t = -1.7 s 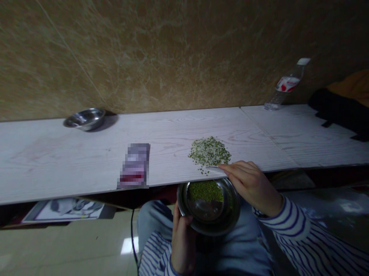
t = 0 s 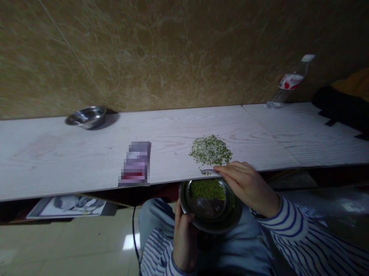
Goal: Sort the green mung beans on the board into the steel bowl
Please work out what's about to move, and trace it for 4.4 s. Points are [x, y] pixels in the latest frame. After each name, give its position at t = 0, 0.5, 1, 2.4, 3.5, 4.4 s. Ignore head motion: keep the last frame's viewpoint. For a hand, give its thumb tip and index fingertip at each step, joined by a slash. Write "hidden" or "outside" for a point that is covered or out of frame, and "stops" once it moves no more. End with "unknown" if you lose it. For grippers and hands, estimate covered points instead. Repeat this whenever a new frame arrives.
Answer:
right hand: [223, 174]/[213, 169] [223, 172]/[212, 166] [223, 176]/[211, 172] [222, 168]/[214, 161] stops

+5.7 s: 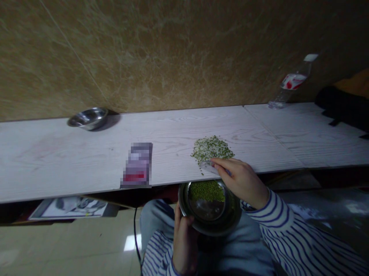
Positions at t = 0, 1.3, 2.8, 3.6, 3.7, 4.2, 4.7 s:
steel bowl with mung beans: [210, 206] [211, 206] [212, 206] [206, 205] [205, 204] [201, 204] [209, 205]
small clear plastic scraper: [209, 165] [213, 163] [208, 168] [198, 163] [196, 166] [191, 175] [201, 174]
left hand: [191, 213]/[185, 193] [191, 214]/[185, 193] [194, 213]/[188, 191] [188, 212]/[181, 191] [186, 212]/[179, 191] [183, 211]/[175, 190] [189, 212]/[181, 190]
right hand: [218, 165]/[209, 160] [223, 167]/[215, 161] [219, 171]/[210, 165] [208, 164]/[200, 158] [206, 165]/[198, 161] [203, 173]/[193, 171] [214, 175]/[204, 171]

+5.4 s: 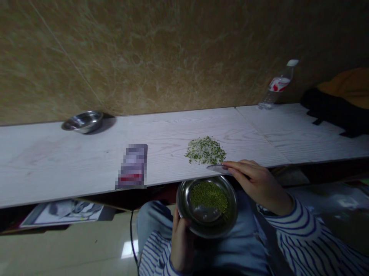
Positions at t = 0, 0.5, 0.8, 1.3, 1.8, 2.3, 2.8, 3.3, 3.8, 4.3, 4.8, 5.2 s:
steel bowl with mung beans: [206, 206] [204, 203] [205, 203] [209, 204] [214, 202] [217, 202] [209, 201] [192, 202] [177, 203] [182, 203] [205, 203] [208, 200]
small clear plastic scraper: [216, 168] [227, 161] [226, 163] [210, 162] [206, 149] [213, 148] [213, 150] [195, 154] [179, 161] [204, 150] [226, 142] [226, 143]
left hand: [190, 215]/[184, 195] [186, 211]/[181, 193] [187, 210]/[180, 193] [190, 210]/[183, 194] [195, 207]/[185, 192] [198, 206]/[191, 189] [190, 208]/[183, 191] [172, 212]/[167, 195] [158, 217]/[153, 202] [161, 217]/[156, 200] [187, 212]/[179, 196] [191, 206]/[182, 193]
right hand: [230, 169]/[221, 164] [238, 163]/[230, 158] [238, 163]/[230, 161] [219, 159]/[212, 158] [214, 145]/[208, 144] [222, 148]/[215, 147] [224, 149]/[217, 145] [202, 153]/[188, 148] [144, 169]/[135, 167] [173, 151]/[160, 145] [232, 142]/[230, 137] [233, 147]/[229, 138]

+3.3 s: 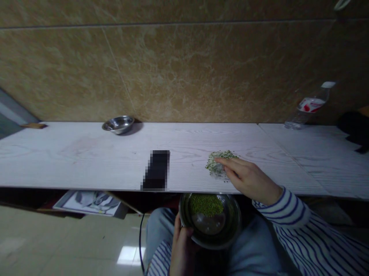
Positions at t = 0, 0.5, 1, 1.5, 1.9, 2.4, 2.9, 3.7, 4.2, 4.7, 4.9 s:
steel bowl with mung beans: [210, 218] [194, 216] [199, 217] [223, 222] [227, 219] [230, 223] [230, 216] stops
small clear plastic scraper: [219, 168] [201, 172] [227, 165] [250, 159] [250, 160] [253, 156] [251, 164] [249, 177] [245, 178] [243, 177] [242, 178]
left hand: [190, 224]/[183, 205] [175, 227]/[169, 209] [178, 227]/[172, 207] [205, 228]/[195, 208] [210, 222]/[199, 205] [216, 232]/[204, 212] [214, 227]/[203, 208] [219, 223]/[205, 202] [218, 222]/[204, 202] stops
right hand: [227, 168]/[213, 161] [168, 175]/[160, 172] [197, 161]/[185, 154] [258, 161]/[255, 155] [258, 166]/[254, 156] [259, 163]/[259, 152] [256, 166]/[253, 159] [260, 183]/[253, 176] [256, 183]/[250, 176] [252, 181]/[246, 175] [252, 181]/[246, 175]

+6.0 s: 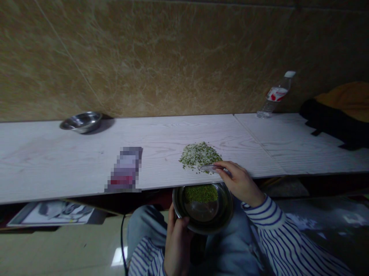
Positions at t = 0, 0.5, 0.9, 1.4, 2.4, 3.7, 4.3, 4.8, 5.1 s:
steel bowl with mung beans: [203, 205] [202, 206] [204, 206] [203, 206] [199, 208] [208, 217] [208, 214] [205, 210] [203, 208]
small clear plastic scraper: [209, 169] [209, 167] [209, 170] [206, 168] [199, 171] [212, 175] [226, 154] [230, 151] [229, 148]
left hand: [186, 214]/[177, 195] [186, 214]/[177, 195] [187, 213]/[177, 194] [186, 214]/[176, 195] [181, 215]/[172, 196] [190, 225]/[184, 203] [189, 221]/[183, 202] unknown
right hand: [218, 170]/[213, 165] [219, 169]/[212, 164] [219, 171]/[213, 166] [216, 169]/[210, 164] [208, 170]/[202, 167] [222, 178]/[216, 172] [233, 157]/[230, 152] [236, 153]/[233, 149] [236, 150]/[235, 146]

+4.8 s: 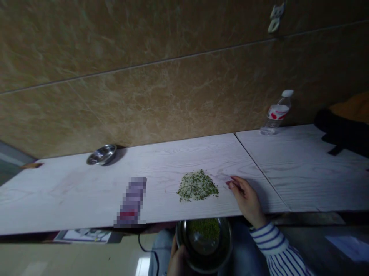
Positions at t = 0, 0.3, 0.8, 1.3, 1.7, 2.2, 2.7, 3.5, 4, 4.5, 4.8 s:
steel bowl with mung beans: [201, 245] [198, 243] [193, 241] [202, 235] [200, 232] [193, 233] [191, 234] [192, 234] [191, 236] stops
small clear plastic scraper: [225, 180] [224, 177] [225, 178] [225, 180] [219, 180] [188, 193] [190, 182] [184, 194] [185, 202] [194, 205] [192, 209]
right hand: [231, 183]/[230, 177] [230, 181]/[231, 175] [229, 182]/[231, 176] [230, 183]/[231, 177] [223, 185]/[224, 180] [196, 195]/[192, 191] [197, 185]/[193, 181] [191, 197]/[185, 195] [196, 203]/[190, 200] [200, 207]/[196, 203] [201, 210]/[196, 207]

